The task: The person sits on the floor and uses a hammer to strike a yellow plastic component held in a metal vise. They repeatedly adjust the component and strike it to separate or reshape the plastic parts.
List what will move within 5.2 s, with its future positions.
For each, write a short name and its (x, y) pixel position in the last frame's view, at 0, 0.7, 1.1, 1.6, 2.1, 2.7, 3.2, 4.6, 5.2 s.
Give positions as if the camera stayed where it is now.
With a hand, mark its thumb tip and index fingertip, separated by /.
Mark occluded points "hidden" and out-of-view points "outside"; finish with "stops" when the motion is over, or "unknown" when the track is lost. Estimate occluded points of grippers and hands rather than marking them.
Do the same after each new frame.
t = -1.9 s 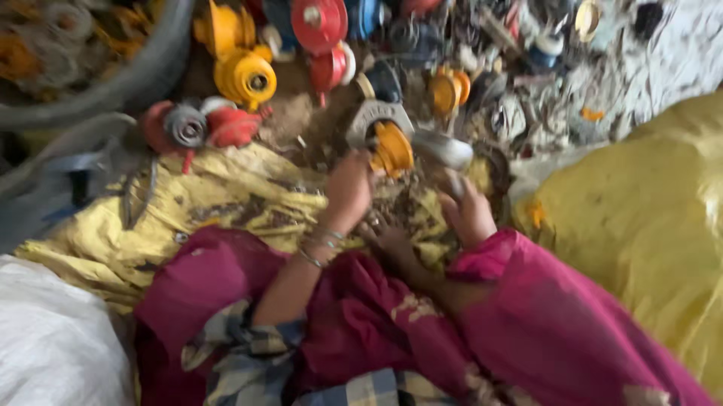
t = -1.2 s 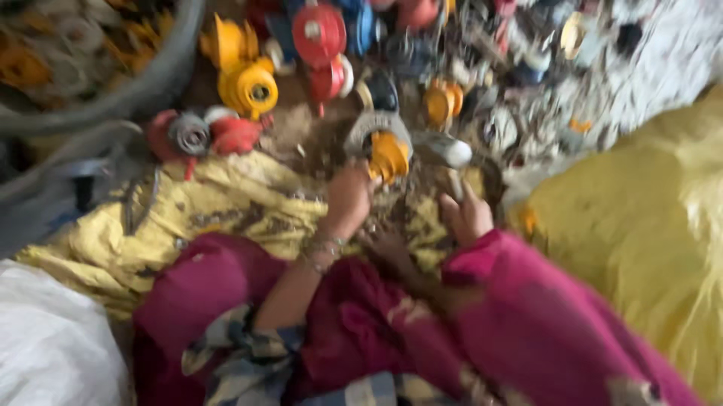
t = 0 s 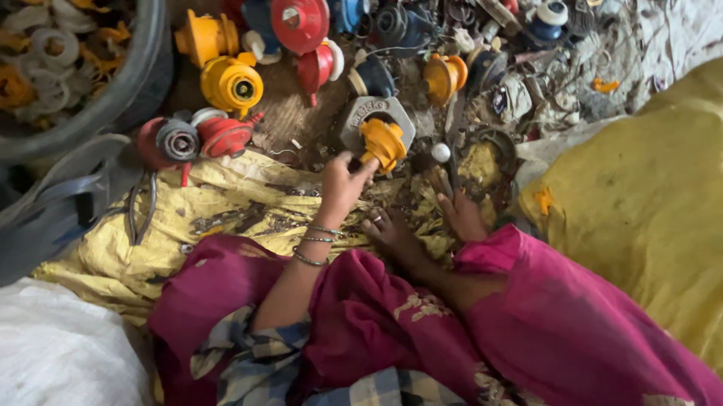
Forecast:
yellow gas regulator: (382, 143) (389, 148) (384, 137) (385, 136) (387, 136) (383, 137) (382, 132) (423, 137) (423, 137)
hammer with wooden handle: (434, 164) (435, 166) (432, 168) (431, 163) (430, 165) (472, 142) (435, 148) (460, 131) (422, 188)
left hand: (378, 160)/(359, 162) (379, 161)/(369, 140) (373, 154)/(359, 144) (373, 159)/(363, 139) (376, 154)/(368, 133) (365, 163)/(360, 145) (369, 158)/(365, 143) (365, 153)/(371, 134) (396, 171)/(393, 148)
right hand: (371, 242)/(364, 222) (371, 242)/(366, 224) (370, 247)/(363, 228) (368, 245)/(362, 224) (367, 244)/(361, 224) (367, 250)/(360, 224) (366, 239)/(358, 222) (367, 235)/(360, 219) (348, 241)/(343, 224)

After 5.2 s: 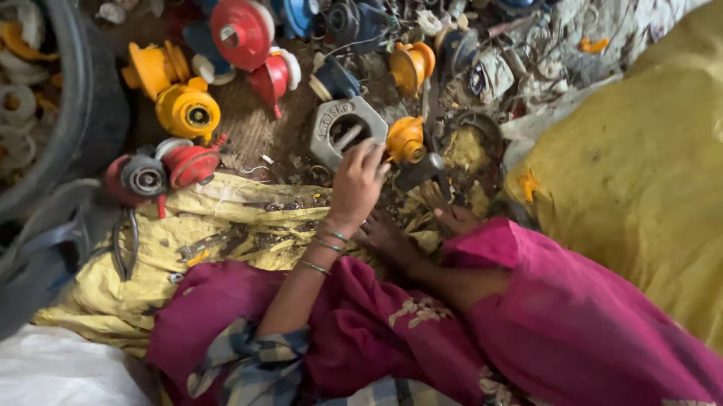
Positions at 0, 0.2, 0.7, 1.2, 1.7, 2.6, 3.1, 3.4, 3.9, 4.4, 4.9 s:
yellow gas regulator: (406, 139) (406, 136) (404, 154) (340, 146) (345, 146) (352, 166) (371, 158) (372, 154) stops
hammer with wooden handle: (423, 176) (421, 176) (419, 179) (432, 170) (439, 168) (442, 166) (440, 167) (437, 163) (464, 147) (721, 116) (649, 77)
left hand: (390, 164)/(383, 141) (406, 172)/(412, 150) (372, 164)/(367, 151) (314, 151)/(321, 150) (325, 139)/(332, 144) (331, 138)/(339, 153) (356, 153)/(357, 146) (366, 153)/(359, 140) (362, 148)/(360, 144) (369, 145)/(366, 142) (371, 144)/(368, 144)
right hand: (355, 239)/(347, 223) (351, 242)/(342, 227) (353, 246)/(341, 234) (364, 243)/(354, 224) (369, 245)/(361, 223) (373, 242)/(363, 221) (371, 248)/(362, 223) (374, 237)/(364, 222) (376, 233)/(368, 217) (374, 231)/(365, 216) (375, 230)/(364, 210)

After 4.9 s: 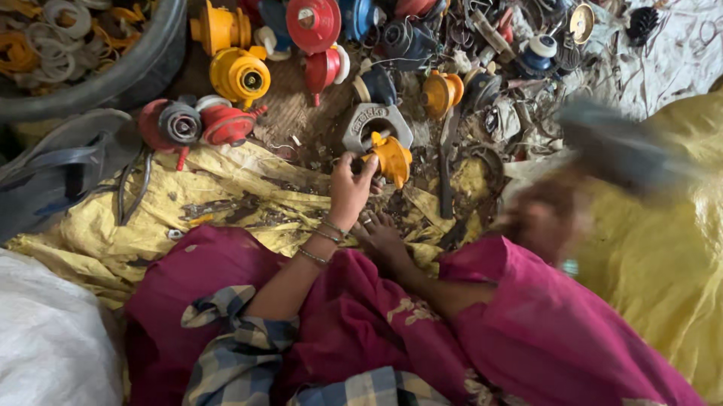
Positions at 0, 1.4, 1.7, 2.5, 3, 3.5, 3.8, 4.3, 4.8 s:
yellow gas regulator: (391, 159) (388, 160) (390, 156) (384, 156) (377, 151) (387, 158) (380, 148) (391, 166) (389, 156)
hammer with wooden handle: (616, 156) (667, 245) (442, 154) (526, 151) (466, 152) (432, 172) (512, 156) (582, 182) (440, 174)
left hand: (375, 157)/(370, 157) (371, 159)/(367, 160) (374, 157)/(369, 155) (369, 155)/(365, 160) (363, 153)/(355, 154) (382, 162)/(368, 160) (370, 166)/(360, 159) (377, 173)/(371, 159) (376, 165)/(367, 153)
right hand: (356, 242)/(350, 220) (353, 247)/(349, 227) (415, 214)/(420, 188) (356, 247)/(351, 226) stops

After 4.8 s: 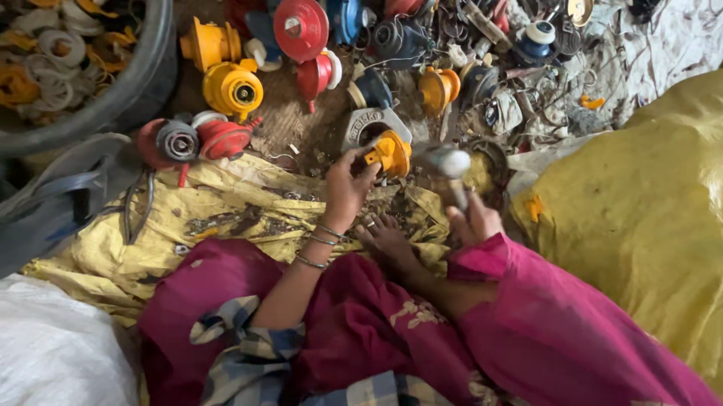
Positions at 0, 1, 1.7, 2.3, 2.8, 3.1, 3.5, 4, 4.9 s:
yellow gas regulator: (390, 153) (381, 139) (382, 158) (359, 155) (348, 162) (349, 159) (357, 155) (376, 170) (394, 164)
hammer with wooden handle: (444, 168) (520, 142) (420, 197) (417, 196) (415, 196) (416, 195) (419, 196) (418, 198) (423, 180)
left hand: (378, 164)/(368, 152) (362, 157)/(354, 143) (401, 179)/(397, 142) (328, 144)/(348, 138) (341, 152)/(334, 149) (346, 175)/(326, 165) (352, 170)/(344, 183) (376, 182)/(354, 191) (388, 186)/(372, 189)
right hand: (365, 244)/(358, 228) (360, 249)/(356, 226) (359, 251)/(349, 236) (358, 251)/(351, 234) (361, 253)/(351, 235) (361, 252)/(351, 233) (362, 258)/(353, 235) (357, 248)/(347, 235) (421, 221)/(424, 203)

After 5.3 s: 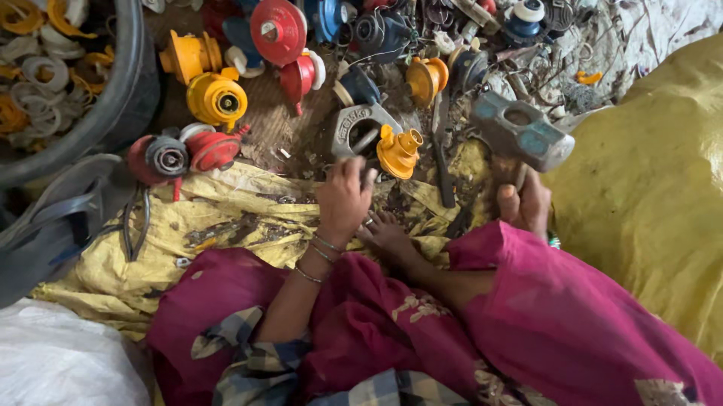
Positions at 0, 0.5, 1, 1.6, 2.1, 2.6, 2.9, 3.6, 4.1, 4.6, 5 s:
yellow gas regulator: (399, 151) (399, 172) (377, 176) (358, 171) (362, 163) (361, 159) stops
hammer with wooden handle: (521, 135) (473, 158) (436, 165) (435, 160) (399, 162) (457, 154) (484, 115) (611, 126) (507, 120) (456, 117) (412, 144)
left hand: (376, 171)/(363, 160) (401, 170)/(388, 152) (395, 186)/(357, 175) (342, 162)/(347, 186) (354, 162)/(357, 175) (354, 159)/(355, 165) (357, 159)/(351, 160) (359, 168)/(350, 170) (367, 169)/(353, 169) stops
right hand: (499, 188)/(502, 176) (471, 204)/(471, 196) (420, 216)/(425, 198) (361, 242)/(354, 225) (366, 232)/(358, 217) (360, 236)/(353, 214) (360, 238)/(351, 217) (538, 187)/(521, 163) (486, 181)/(484, 166) (474, 173)/(472, 154) (361, 235)/(349, 216)

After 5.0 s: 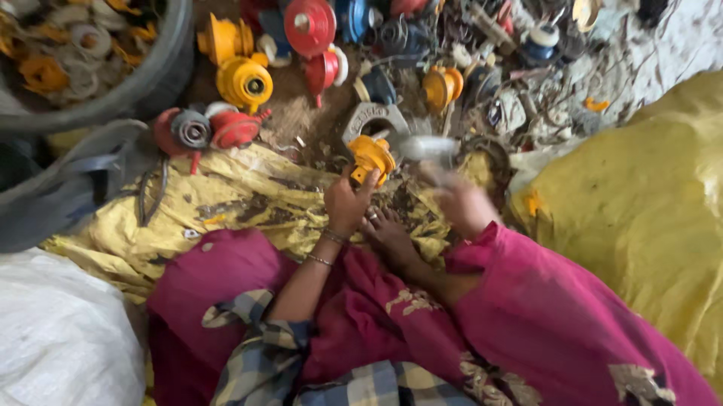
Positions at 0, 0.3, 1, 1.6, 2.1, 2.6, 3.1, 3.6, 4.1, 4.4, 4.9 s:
yellow gas regulator: (371, 159) (365, 156) (363, 159) (361, 157) (363, 159) (379, 168) (382, 165) (387, 169) (366, 124) (374, 134) (378, 146)
hammer with wooden handle: (424, 152) (524, 125) (649, 144) (578, 134) (439, 143) (450, 153) (417, 161) (669, 195) (528, 119) (441, 170) (439, 187)
left hand: (375, 172)/(360, 167) (374, 171)/(354, 167) (372, 174)/(351, 173) (372, 176)/(347, 173) (374, 179)/(347, 175) (385, 186)/(358, 188) (392, 186)/(365, 183) (392, 190)/(365, 191) (370, 171)/(357, 169) (382, 161)/(370, 109) (389, 167)/(373, 130)
right hand: (365, 237)/(355, 217) (362, 243)/(355, 221) (370, 244)/(361, 223) (365, 242)/(358, 222) (451, 186)/(455, 180) (454, 196)/(457, 190) (437, 197)/(445, 178) (512, 196)/(517, 167) (513, 174)/(504, 163) (360, 243)/(353, 228) (371, 252)/(366, 230)

